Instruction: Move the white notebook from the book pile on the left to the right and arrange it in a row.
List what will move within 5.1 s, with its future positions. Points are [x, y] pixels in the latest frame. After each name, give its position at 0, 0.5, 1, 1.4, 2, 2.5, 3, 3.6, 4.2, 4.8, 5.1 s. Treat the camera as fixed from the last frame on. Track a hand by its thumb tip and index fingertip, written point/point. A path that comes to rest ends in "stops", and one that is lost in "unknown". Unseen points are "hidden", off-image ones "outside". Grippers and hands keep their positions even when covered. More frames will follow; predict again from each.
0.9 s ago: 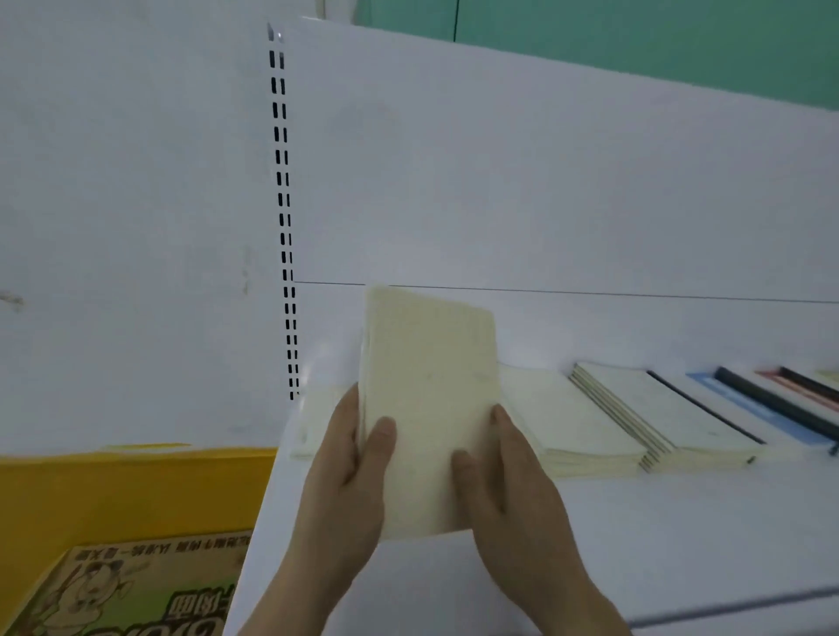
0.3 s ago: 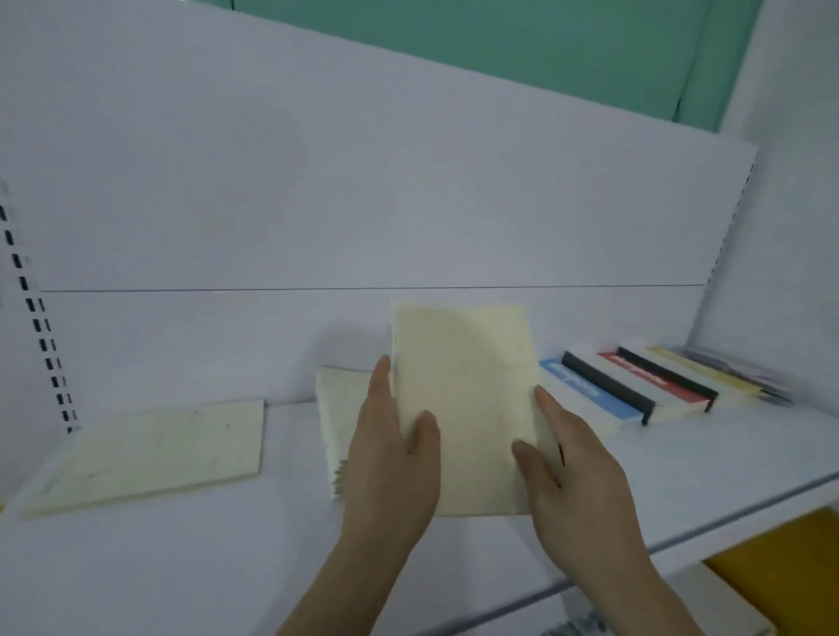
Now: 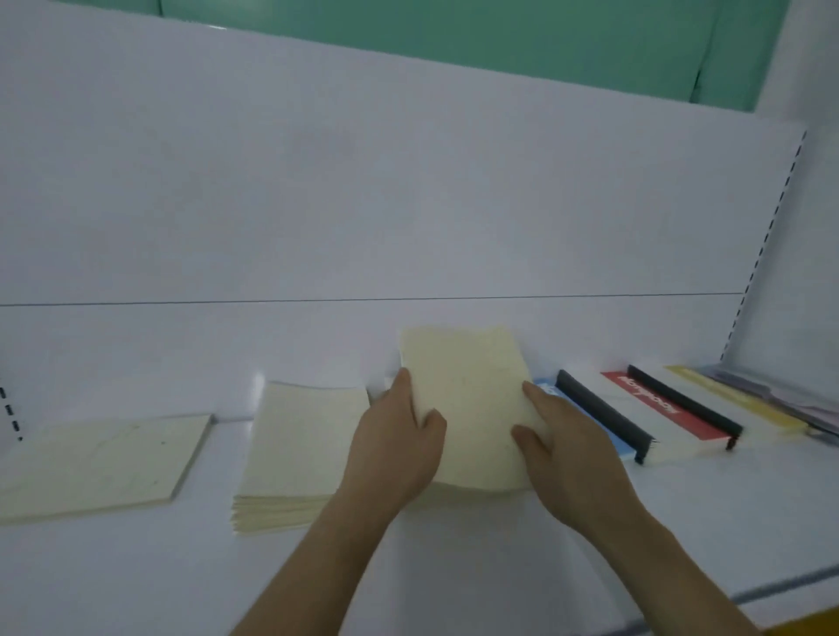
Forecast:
plain cream-white notebook: [469, 409] [447, 425] [444, 421] [448, 411] stops
white notebook with green speckles: [98, 463] [98, 463] [98, 463] [98, 463] [98, 463] [110, 465] [128, 462] [149, 468] outside outside outside
left hand: [432, 405]/[414, 375] [420, 404]/[411, 417] [417, 400]/[403, 414] [310, 414]/[310, 395] [72, 519]/[67, 477] [3, 526]/[27, 488] outside outside outside outside outside
right hand: [516, 422]/[525, 377] [489, 421]/[496, 418] [484, 419]/[491, 426] [410, 430]/[412, 409] [87, 518]/[127, 454] [80, 502]/[120, 514] [81, 473]/[176, 416] [86, 456]/[71, 453] [60, 504]/[82, 462] [82, 477]/[83, 463] [101, 418]/[98, 416]

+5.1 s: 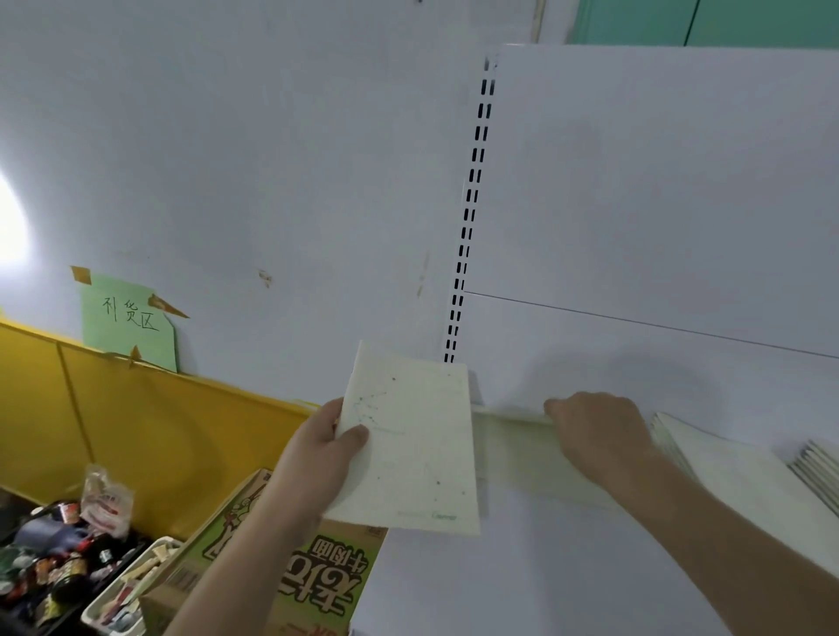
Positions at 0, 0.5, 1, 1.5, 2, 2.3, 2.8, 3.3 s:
white notebook with green speckles: [409, 442] [445, 421] [475, 424] [508, 378] [742, 474] [769, 478] [743, 504] hidden
white notebook with blue speckles: [524, 422] [582, 389] [613, 442] [677, 404] outside outside outside outside
left hand: [362, 422]/[373, 404] [402, 392]/[412, 368] [489, 453]/[495, 401] [543, 431]/[529, 376] [690, 450]/[680, 390] [738, 455]/[721, 426] [728, 468]/[699, 459] [830, 582]/[734, 457]
right hand: [568, 412]/[550, 406] [666, 386]/[620, 360] [621, 439]/[584, 418] [627, 443]/[621, 420] [827, 499]/[809, 462] outside [819, 500]/[833, 519] outside/[829, 495]

